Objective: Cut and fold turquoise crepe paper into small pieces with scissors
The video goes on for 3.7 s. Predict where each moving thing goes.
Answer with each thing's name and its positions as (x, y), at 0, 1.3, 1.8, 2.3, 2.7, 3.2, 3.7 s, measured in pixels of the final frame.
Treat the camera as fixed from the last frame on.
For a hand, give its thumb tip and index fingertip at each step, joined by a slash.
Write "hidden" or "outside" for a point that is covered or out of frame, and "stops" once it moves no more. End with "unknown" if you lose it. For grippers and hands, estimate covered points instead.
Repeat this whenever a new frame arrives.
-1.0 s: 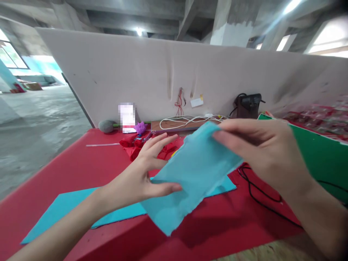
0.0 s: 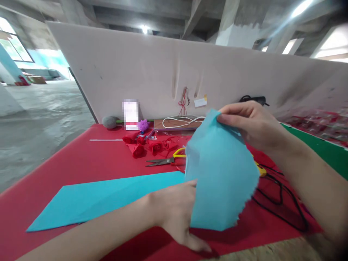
thin turquoise crepe paper sheet: (220, 174) (180, 154) (183, 159) stops
left hand: (211, 253)/(232, 222) (158, 175)/(156, 157) (152, 179)/(150, 172) (152, 160)/(146, 163) (140, 154)/(137, 153) (146, 159)/(149, 155) (142, 158)/(150, 162)
right hand: (219, 117)/(215, 124) (205, 127)/(208, 130) (212, 144)/(215, 151) (221, 150)/(223, 155) (224, 155)/(224, 159) (221, 160)/(221, 162) (225, 156)/(225, 160)

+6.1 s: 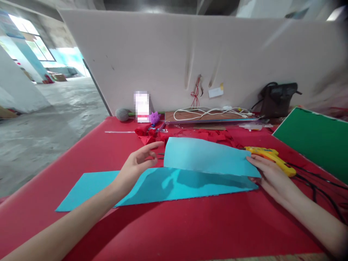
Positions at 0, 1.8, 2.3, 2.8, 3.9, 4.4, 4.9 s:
thin turquoise crepe paper sheet: (208, 157) (194, 185) (194, 185) (196, 182) (207, 194) (216, 193) (207, 190)
left hand: (158, 158)/(161, 142) (154, 220)/(168, 188) (151, 222)/(168, 192) (153, 200)/(169, 197) (192, 149)/(187, 157) (186, 145)/(184, 151) (210, 168)/(210, 165)

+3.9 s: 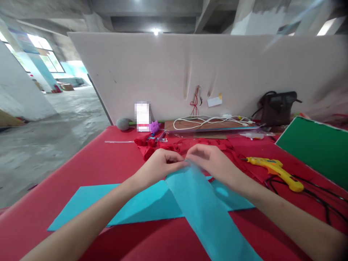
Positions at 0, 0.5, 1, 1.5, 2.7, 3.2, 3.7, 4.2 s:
thin turquoise crepe paper sheet: (207, 214) (216, 213) (207, 208) (193, 184) (189, 195) (183, 177) (189, 201) (193, 213)
left hand: (190, 164)/(185, 172) (184, 159)/(182, 165) (209, 185)/(210, 181) (197, 168)/(195, 157) (199, 169)/(194, 174) (194, 165)/(189, 165) (201, 186)/(200, 188) (199, 193)/(200, 200)
right hand: (187, 156)/(188, 160) (194, 151)/(192, 153) (204, 140)/(209, 153) (217, 130)/(215, 137) (207, 147)/(204, 147) (210, 151)/(210, 148) (201, 183)/(201, 182) (201, 196)/(200, 193)

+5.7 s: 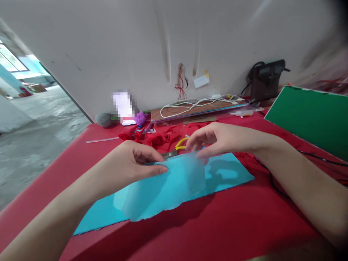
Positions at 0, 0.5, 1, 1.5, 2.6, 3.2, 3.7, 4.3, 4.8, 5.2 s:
thin turquoise crepe paper sheet: (166, 187) (166, 165) (177, 152) (197, 148) (184, 165) (183, 176) (181, 166) (190, 149) (198, 139) (199, 137)
left hand: (168, 171)/(165, 171) (163, 157)/(158, 160) (162, 152)/(157, 155) (181, 170)/(175, 164) unknown
right hand: (197, 160)/(189, 155) (199, 126)/(197, 132) (207, 103)/(203, 112) (217, 99)/(215, 107) (197, 131)/(197, 134) (196, 132)/(196, 135) (195, 123)/(191, 126) (204, 110)/(198, 112) (211, 102)/(202, 105) (214, 101)/(203, 103)

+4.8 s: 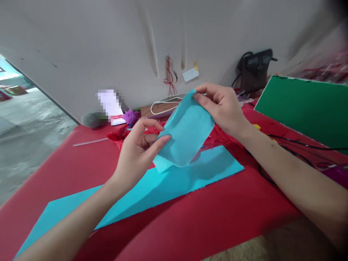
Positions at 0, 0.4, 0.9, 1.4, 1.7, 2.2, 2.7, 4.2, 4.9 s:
thin turquoise crepe paper sheet: (184, 134) (184, 132) (185, 132) (190, 158) (189, 178) (171, 183) (171, 185) (172, 196) (170, 201)
left hand: (169, 137)/(163, 133) (168, 140)/(167, 123) (167, 140)/(166, 118) (165, 175)/(187, 175) (176, 202)/(189, 192) (160, 186)/(168, 190) (175, 227)/(180, 236) (169, 180)/(157, 200) (170, 180)/(155, 202)
right hand: (195, 95)/(187, 98) (196, 93)/(188, 97) (196, 94)/(187, 97) (190, 102)/(183, 107) (172, 129)/(170, 133) (155, 126)/(155, 129) (167, 142)/(167, 145) (175, 162)/(171, 170) (176, 164)/(165, 164)

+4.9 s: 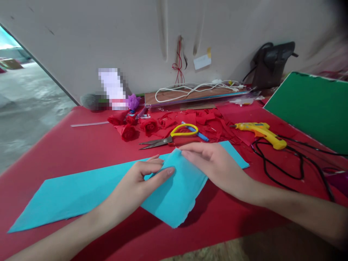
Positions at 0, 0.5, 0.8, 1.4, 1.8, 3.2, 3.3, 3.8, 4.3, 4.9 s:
thin turquoise crepe paper sheet: (175, 190) (176, 192) (186, 166) (187, 149) (185, 138) (195, 202) (192, 193) (189, 184) (184, 172) (172, 191)
left hand: (175, 169)/(158, 190) (177, 173)/(160, 192) (173, 175)/(155, 194) (165, 153)/(154, 138) (161, 138)/(156, 142) (179, 166)/(171, 168) (177, 164)/(170, 167) (169, 158)/(167, 165) (155, 172)/(180, 170) (165, 185)/(183, 183)
right hand: (184, 153)/(172, 152) (178, 149)/(176, 156) (194, 123)/(191, 133) (210, 112)/(204, 123) (212, 108)/(207, 120) (173, 158)/(180, 163) (173, 152)/(179, 159) (174, 154)/(176, 155) (181, 134)/(180, 142) (173, 148)/(173, 153)

